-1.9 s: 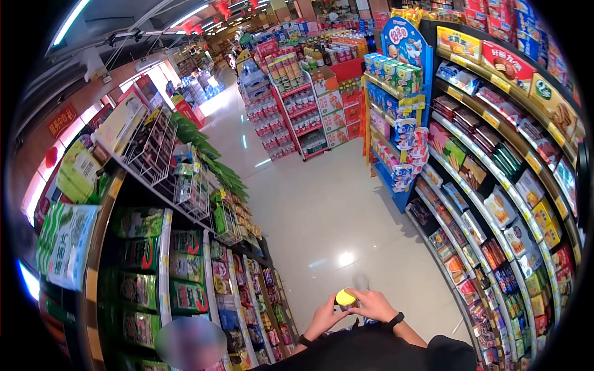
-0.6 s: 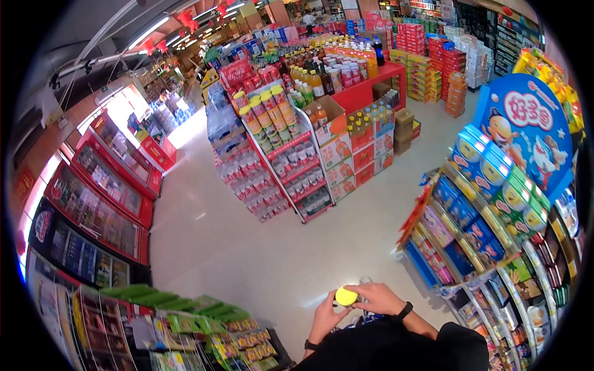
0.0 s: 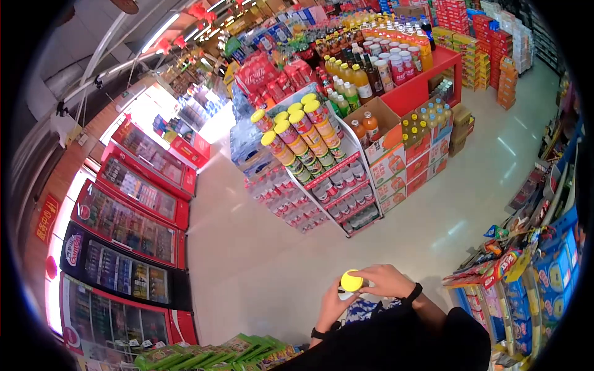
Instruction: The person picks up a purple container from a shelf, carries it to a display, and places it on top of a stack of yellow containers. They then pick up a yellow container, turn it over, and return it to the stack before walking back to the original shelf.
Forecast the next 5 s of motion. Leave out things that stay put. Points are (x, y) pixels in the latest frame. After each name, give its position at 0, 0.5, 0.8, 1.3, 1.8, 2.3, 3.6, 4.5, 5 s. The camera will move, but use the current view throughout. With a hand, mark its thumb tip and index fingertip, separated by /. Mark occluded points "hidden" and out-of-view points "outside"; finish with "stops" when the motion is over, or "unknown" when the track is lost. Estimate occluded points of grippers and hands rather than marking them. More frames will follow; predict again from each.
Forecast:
yellow-lidded jar: (351, 282) (300, 208) (278, 180) (261, 146) (260, 136) (261, 134) hidden hidden hidden
left hand: (360, 292)/(346, 276) (310, 221)/(297, 207) (288, 191)/(274, 179) (272, 158)/(255, 152) (270, 150)/(253, 147) (272, 151)/(258, 150) (300, 318)/(294, 320) outside unknown
right hand: (359, 291)/(351, 274) (305, 212)/(296, 197) (283, 184)/(277, 163) (268, 143)/(262, 126) (270, 131)/(264, 118) (274, 129)/(266, 119) (294, 308)/(290, 314) outside unknown

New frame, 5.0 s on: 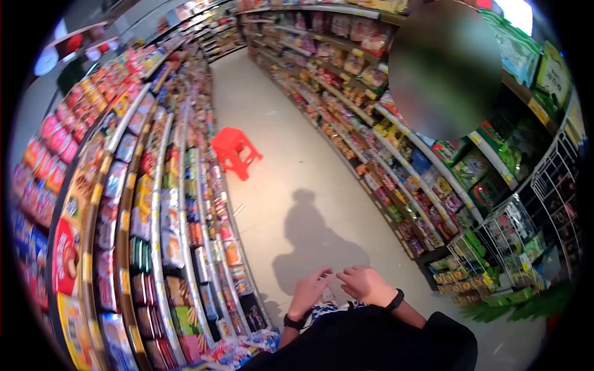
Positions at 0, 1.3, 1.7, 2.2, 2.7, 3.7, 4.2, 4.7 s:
left hand: (329, 278)/(329, 268) (345, 135)/(345, 132) (319, 102)/(321, 101) (321, 83)/(323, 81) (310, 74)/(310, 73) (272, 52)/(273, 53) (253, 56)/(253, 57) (245, 49)/(246, 49)
right hand: (345, 288)/(340, 277) (347, 139)/(344, 137) (321, 108)/(320, 105) (321, 84)/(320, 82) (310, 77)/(309, 78) (274, 53)/(274, 53) (254, 54)/(254, 55) (249, 49)/(249, 49)

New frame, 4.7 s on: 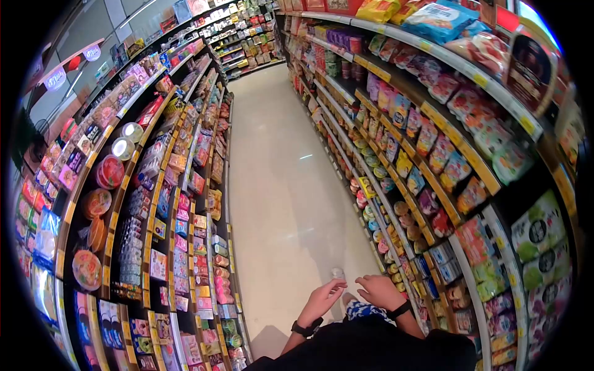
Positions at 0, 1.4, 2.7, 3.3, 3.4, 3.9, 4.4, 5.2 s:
left hand: (342, 289)/(344, 282) (303, 129)/(307, 129) (333, 76)/(336, 73) (340, 68)/(342, 68) (341, 68)/(342, 68) (341, 76)/(341, 75) (342, 75)/(344, 74) (300, 139)/(315, 144)
right hand: (358, 292)/(358, 283) (368, 138)/(375, 134) (336, 76)/(339, 75) (340, 66)/(344, 67) (340, 66)/(344, 67) (340, 68)/(344, 69) (344, 75)/(348, 74) (301, 131)/(307, 137)

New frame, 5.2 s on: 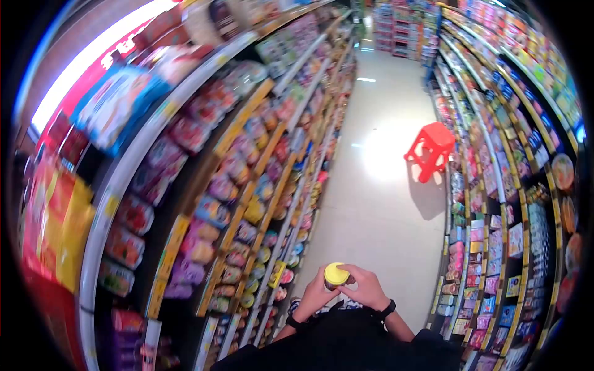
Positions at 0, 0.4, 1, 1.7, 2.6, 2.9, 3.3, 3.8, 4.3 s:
yellow-lidded jar: (336, 275) (370, 222) (381, 155) (388, 96) (374, 59) (379, 49) (380, 47) (379, 37) (391, 32)
left hand: (342, 288)/(332, 266) (371, 235)/(369, 214) (381, 162)/(381, 151) (391, 102)/(386, 97) (376, 62)/(374, 60) (381, 53)/(378, 52) (381, 50)/(380, 49) (380, 40)/(380, 39) (391, 34)/(391, 33)
right hand: (339, 288)/(340, 268) (370, 232)/(376, 217) (380, 158)/(386, 151) (389, 96)/(391, 92) (374, 58)/(377, 58) (380, 48)/(381, 47) (380, 45)/(382, 45) (379, 36)/(381, 35) (391, 30)/(393, 30)

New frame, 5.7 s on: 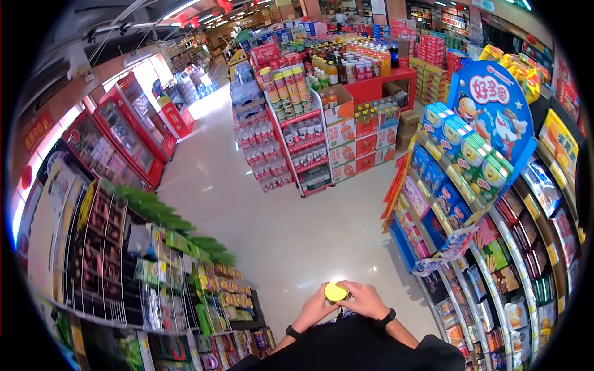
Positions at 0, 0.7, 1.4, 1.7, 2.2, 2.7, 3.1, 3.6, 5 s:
yellow-lidded jar: (336, 292) (311, 159) (295, 112) (291, 93) (284, 74) (280, 67) stops
left hand: (342, 303)/(334, 284) (317, 169)/(312, 160) (299, 120)/(294, 113) (292, 101)/(287, 93) (285, 86)/(280, 79) (285, 81)/(282, 72) (283, 81)/(281, 74) (283, 84)/(281, 77) (286, 97)/(283, 96)
right hand: (338, 302)/(339, 284) (312, 163)/(313, 153) (295, 114)/(297, 106) (293, 93)/(294, 86) (283, 75)/(285, 67) (279, 72)/(282, 64) (278, 73)/(282, 66) (280, 72)/(281, 69) (282, 77)/(282, 75)

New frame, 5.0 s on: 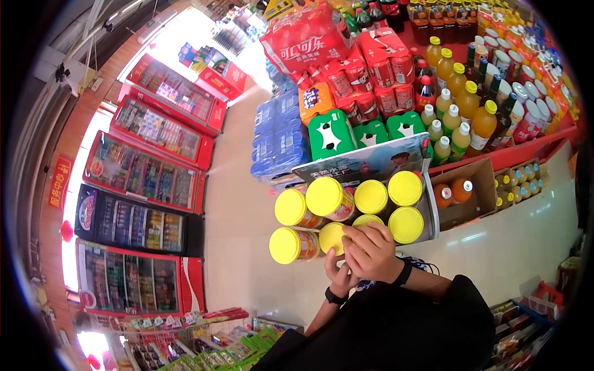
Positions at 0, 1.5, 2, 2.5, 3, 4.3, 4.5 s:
left hand: (356, 261)/(349, 256) (383, 361)/(374, 357) outside outside outside outside outside
right hand: (347, 252)/(346, 240) (374, 349)/(371, 345) outside (325, 370)/(326, 370) outside outside outside

